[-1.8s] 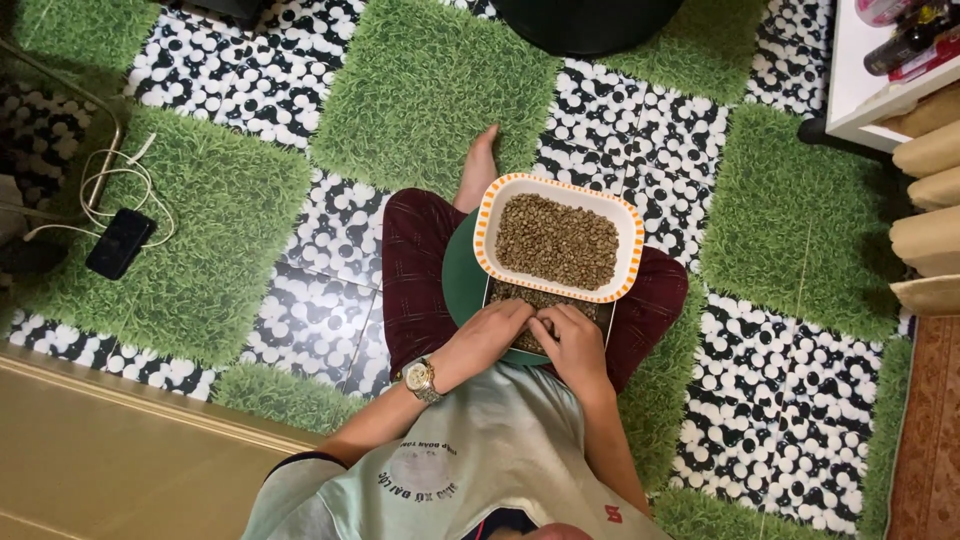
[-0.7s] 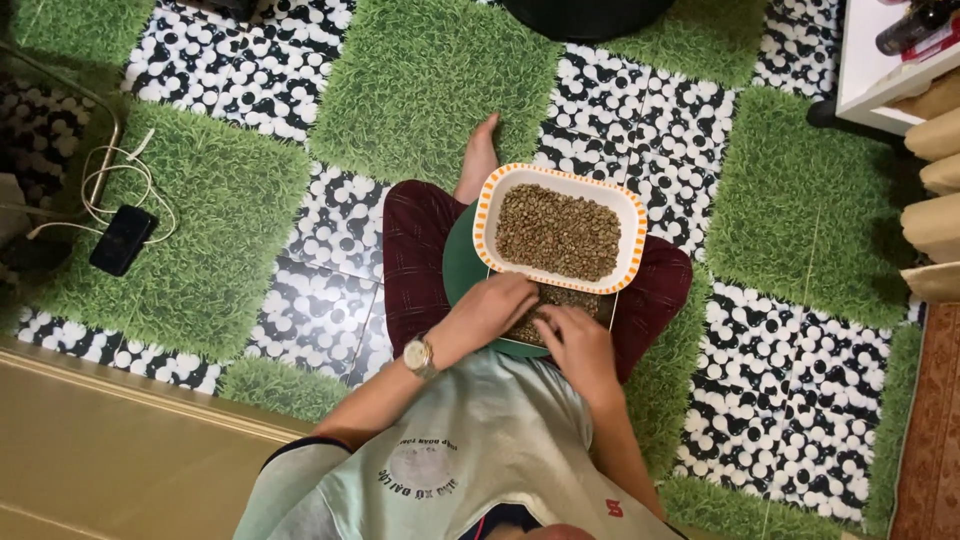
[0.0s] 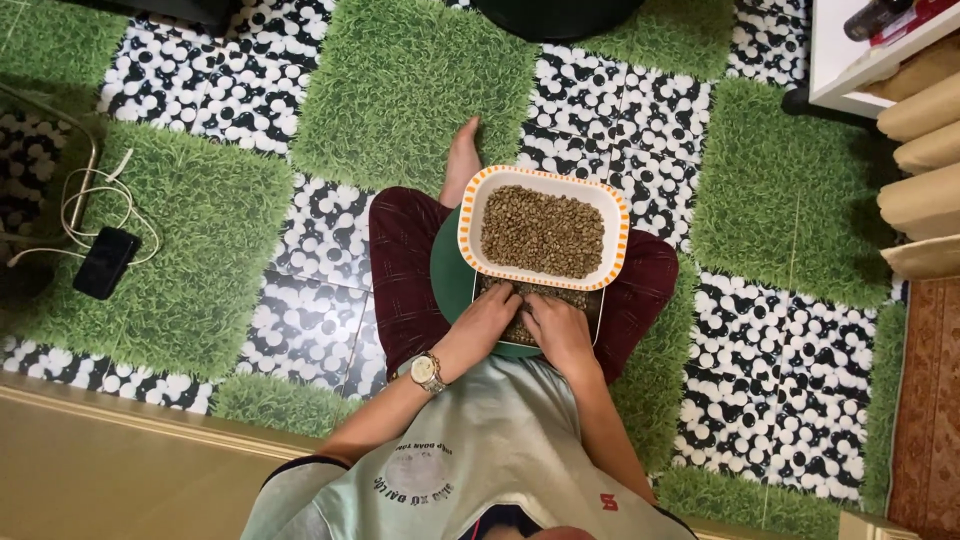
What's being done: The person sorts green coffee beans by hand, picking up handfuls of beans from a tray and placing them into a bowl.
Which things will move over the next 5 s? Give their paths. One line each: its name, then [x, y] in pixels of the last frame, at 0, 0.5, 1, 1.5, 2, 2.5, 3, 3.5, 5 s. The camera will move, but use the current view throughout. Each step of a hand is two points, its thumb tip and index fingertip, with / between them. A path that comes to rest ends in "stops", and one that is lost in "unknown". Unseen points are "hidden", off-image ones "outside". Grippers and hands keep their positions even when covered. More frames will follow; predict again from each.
left hand: [506, 310]/[517, 305] [514, 314]/[514, 311] [519, 313]/[514, 311] [524, 311]/[511, 318] [525, 313]/[516, 317] [520, 308]/[512, 319] [518, 303]/[520, 323] [522, 306]/[524, 323] [499, 323]/[501, 327]
right hand: [529, 313]/[530, 298] [531, 312]/[533, 307] [529, 313]/[532, 308] [532, 315]/[527, 308] [535, 308]/[530, 300] [533, 310]/[529, 303] [536, 310]/[534, 306] [536, 311]/[531, 308] [523, 331]/[529, 328]

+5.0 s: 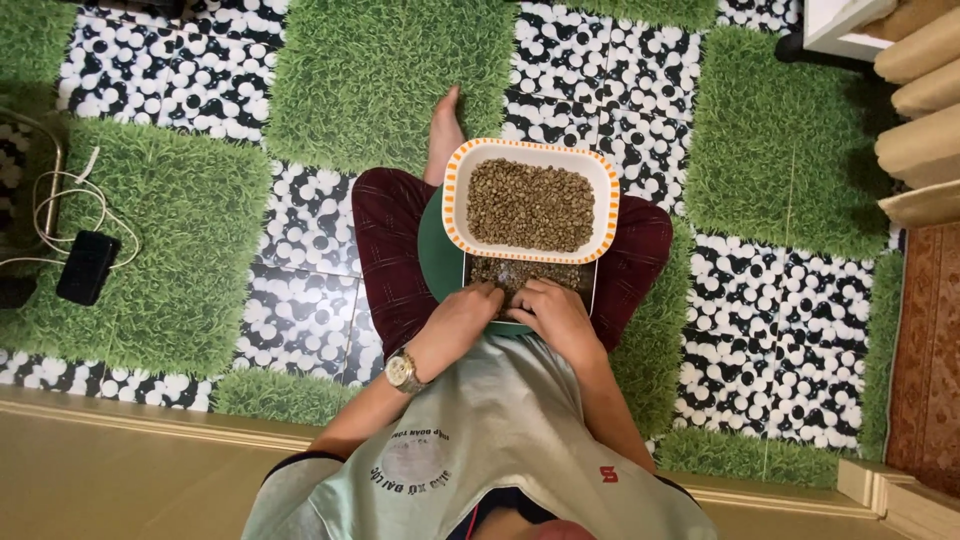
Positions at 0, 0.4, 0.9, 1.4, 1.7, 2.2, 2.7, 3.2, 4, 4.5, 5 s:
handful of green coffee beans: hidden hidden [531, 301] [540, 298] [542, 296] [550, 286] [559, 246] [575, 238] hidden hidden hidden
left hand: [490, 302]/[492, 307] [489, 301]/[499, 297] [514, 308]/[506, 301] [516, 291]/[517, 292] [517, 289]/[515, 287] [523, 281]/[526, 280] [513, 235]/[517, 236] [517, 234]/[511, 228] [506, 301]/[501, 292] stops
right hand: [514, 309]/[521, 306] [508, 307]/[517, 301] [519, 303]/[521, 301] [523, 293]/[516, 286] [524, 288]/[517, 281] [531, 279]/[531, 272] [551, 239]/[544, 239] [564, 232]/[564, 224] [530, 311]/[533, 295] [515, 302]/[517, 291] [516, 299]/[518, 290]

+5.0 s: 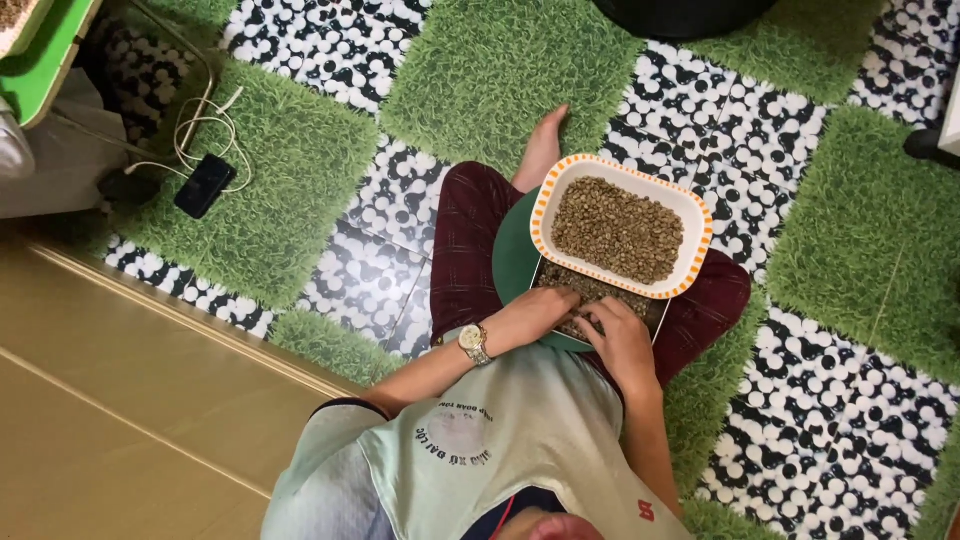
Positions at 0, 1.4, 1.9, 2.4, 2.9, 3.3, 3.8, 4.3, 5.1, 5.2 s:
left hand: [568, 321]/[570, 310] [578, 311]/[566, 315] [578, 313]/[565, 319] [586, 316]/[567, 321] [590, 302]/[588, 298] [611, 249]/[602, 245] [608, 260]/[599, 246] [384, 244]/[382, 261] [451, 232]/[451, 236] [454, 235]/[454, 237]
right hand: [581, 318]/[585, 310] [586, 311]/[584, 306] [592, 311]/[587, 312] [592, 312]/[590, 316] [626, 299]/[623, 308] [647, 269]/[644, 275] [605, 305]/[609, 301] [586, 322]/[587, 317] stops

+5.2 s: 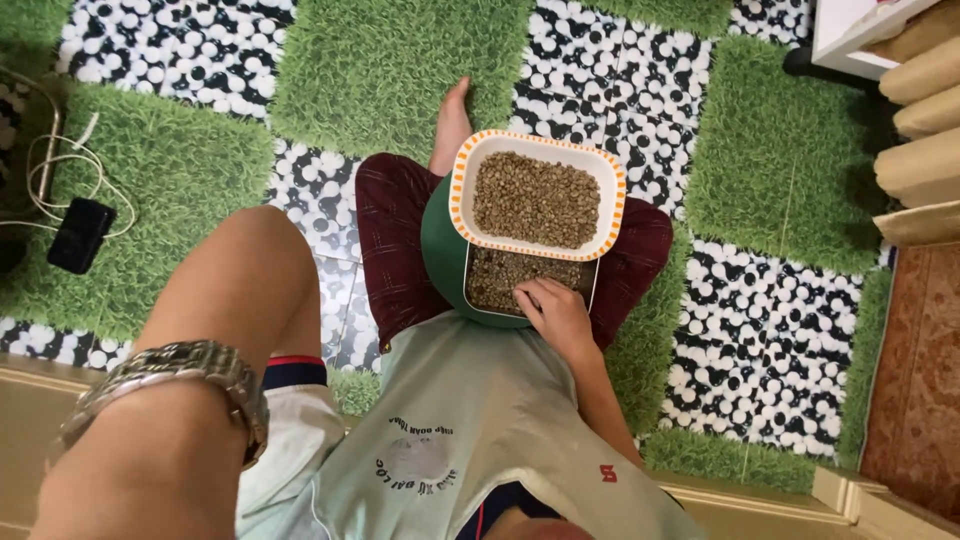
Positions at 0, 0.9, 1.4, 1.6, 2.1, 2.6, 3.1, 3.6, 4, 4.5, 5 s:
left hand: [365, 231]/[366, 233] [479, 294]/[482, 283] [498, 286]/[496, 293] [496, 285]/[496, 290] [494, 289]/[502, 285] [514, 300]/[513, 287] [509, 297]/[513, 285] [510, 292]/[512, 287] [507, 287]/[515, 278] [506, 291]/[516, 286] [508, 285]/[509, 283]
right hand: [520, 291]/[518, 292] [542, 307]/[555, 288] [526, 306]/[530, 287] [520, 303]/[523, 285] [516, 293]/[519, 287] [526, 299]/[525, 284] [523, 299]/[522, 282] [527, 292]/[527, 287] [528, 288]/[528, 282] [522, 295]/[524, 291] [528, 283]/[530, 278]

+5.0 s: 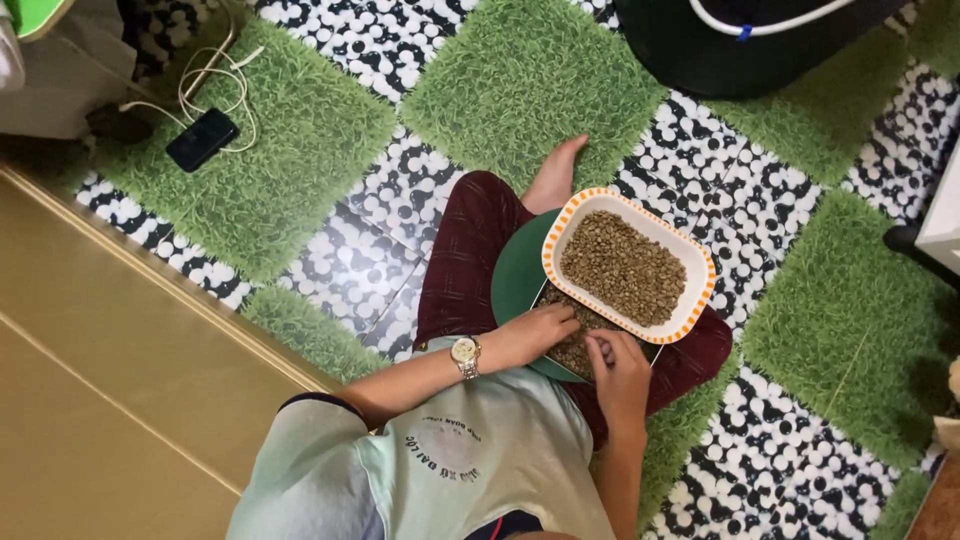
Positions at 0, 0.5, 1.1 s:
handful of green coffee beans: [603, 349] [644, 308] hidden
left hand: [566, 334]/[568, 333] [595, 304]/[589, 303] [579, 332]/[577, 325]
right hand: [588, 340]/[592, 336] [630, 299]/[638, 296] [575, 347]/[582, 335]

